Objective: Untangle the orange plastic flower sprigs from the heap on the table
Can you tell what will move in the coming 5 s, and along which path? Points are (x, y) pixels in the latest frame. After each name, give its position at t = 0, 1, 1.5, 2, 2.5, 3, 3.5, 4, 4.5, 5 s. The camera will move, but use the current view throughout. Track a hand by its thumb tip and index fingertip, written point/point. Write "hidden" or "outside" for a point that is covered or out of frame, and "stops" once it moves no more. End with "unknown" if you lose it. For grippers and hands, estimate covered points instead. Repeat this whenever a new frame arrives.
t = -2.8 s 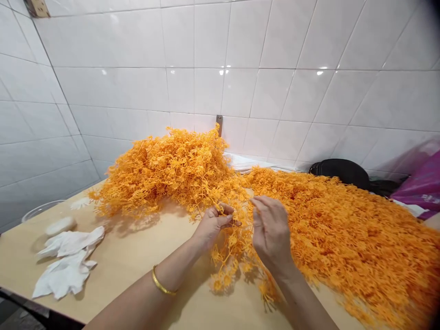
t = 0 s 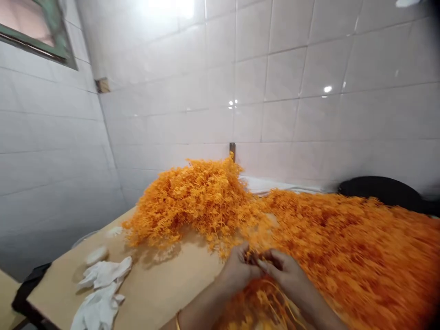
orange plastic flower sprig bunch: (260, 301) (267, 316) (268, 319) (264, 320) (259, 317) (259, 316) (257, 313) (260, 321) (258, 312) (258, 318)
left hand: (273, 275)/(262, 263) (253, 253)/(268, 264) (257, 250)/(262, 255) (257, 253)/(255, 246) (242, 239)/(245, 240) (256, 250)/(248, 255) (253, 245)/(250, 254) (254, 246)/(248, 254) (249, 242)/(246, 251) (254, 247)/(246, 257)
right hand: (258, 258)/(257, 265) (270, 247)/(267, 243) (261, 250)/(271, 263) (254, 263)/(255, 263) (259, 248)/(263, 262) (290, 234)/(294, 239) (264, 247)/(269, 249) (260, 249)/(264, 262) (258, 252)/(255, 246) (256, 255)/(265, 266)

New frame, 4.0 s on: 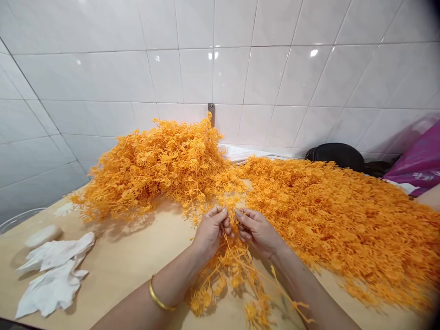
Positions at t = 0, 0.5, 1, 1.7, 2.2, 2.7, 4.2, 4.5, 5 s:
orange plastic flower sprig bunch: (232, 270) (231, 264) (231, 268) (232, 270) (229, 265) (231, 268) (231, 267) (230, 268) (224, 260)
left hand: (231, 209)/(225, 216) (227, 206)/(223, 214) (231, 210)/(223, 219) (238, 218)/(230, 224) (235, 216)/(232, 220) (234, 217)/(231, 227) (232, 222)/(229, 233) (232, 222)/(231, 231) (217, 201)/(215, 208)
right hand: (237, 211)/(240, 222) (235, 214)/(232, 209) (233, 217)/(240, 226) (236, 213)/(238, 217) (264, 200)/(266, 200) (233, 217)/(238, 219) (269, 197)/(270, 202) (246, 208)/(248, 212) (277, 200)/(286, 194)

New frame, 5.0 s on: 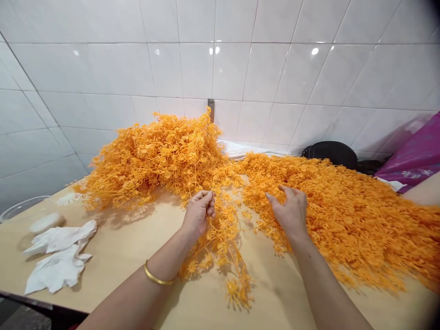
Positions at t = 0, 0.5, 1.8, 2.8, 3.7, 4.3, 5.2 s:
orange plastic flower sprig bunch: (220, 246) (211, 236) (225, 204) (231, 206) (232, 212) (207, 205) (197, 214)
left hand: (215, 192)/(212, 198) (195, 174)/(194, 176) (193, 136)/(193, 139) (220, 192)/(216, 194) (217, 192)/(212, 198) (208, 184)/(200, 191) (192, 198)/(181, 201)
right hand: (271, 193)/(280, 188) (213, 241)/(208, 219) (240, 205)/(237, 213) (256, 194)/(254, 194) (251, 195)/(251, 203) (254, 198)/(250, 193) (252, 269)/(245, 262)

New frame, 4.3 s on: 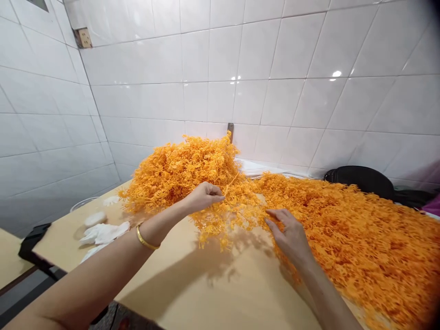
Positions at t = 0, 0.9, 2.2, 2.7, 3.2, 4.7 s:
orange plastic flower sprig bunch: (225, 220) (217, 227) (330, 302) (296, 264) (259, 261) (253, 274)
left hand: (227, 200)/(219, 206) (214, 211)/(204, 213) (218, 225)/(216, 225) (247, 208)/(248, 209) (253, 206)/(256, 209) (254, 218)/(254, 223)
right hand: (270, 218)/(266, 213) (268, 291)/(261, 283) (335, 238)/(322, 237) (306, 218)/(283, 214) (257, 222)/(249, 229) (257, 213)/(258, 215)

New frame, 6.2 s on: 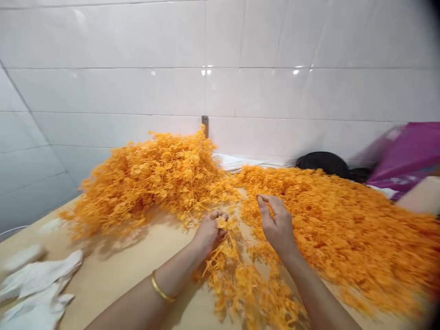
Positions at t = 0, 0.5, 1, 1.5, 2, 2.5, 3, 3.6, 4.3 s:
orange plastic flower sprig bunch: (244, 280) (241, 278) (237, 271) (238, 286) (237, 281) (233, 287) (234, 278) (229, 275) (223, 275)
left hand: (229, 219)/(223, 218) (233, 220)/(229, 219) (232, 221)/(225, 225) (238, 229)/(234, 231) (235, 224)/(229, 223) (237, 227)/(233, 226) (220, 217)/(218, 219) (226, 214)/(225, 216) (222, 209)/(225, 217)
right hand: (258, 205)/(253, 197) (237, 214)/(236, 219) (243, 210)/(237, 214) (283, 197)/(280, 202) (236, 224)/(230, 216) (250, 206)/(250, 213) (253, 207)/(257, 209) (230, 230)/(236, 235) (233, 225)/(237, 231)

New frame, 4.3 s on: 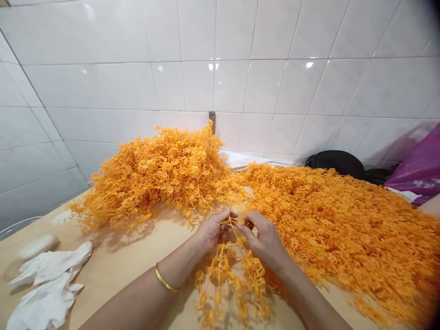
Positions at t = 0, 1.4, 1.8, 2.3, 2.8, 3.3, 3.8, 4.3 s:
orange plastic flower sprig bunch: (231, 275) (239, 285) (235, 286) (236, 294) (237, 291) (233, 298) (233, 296) (232, 303)
left hand: (230, 207)/(233, 216) (240, 217)/(235, 221) (239, 216)/(236, 218) (239, 219)/(235, 225) (238, 216)/(232, 221) (247, 225)/(239, 226) (245, 226)/(237, 227) (233, 219)/(225, 219)

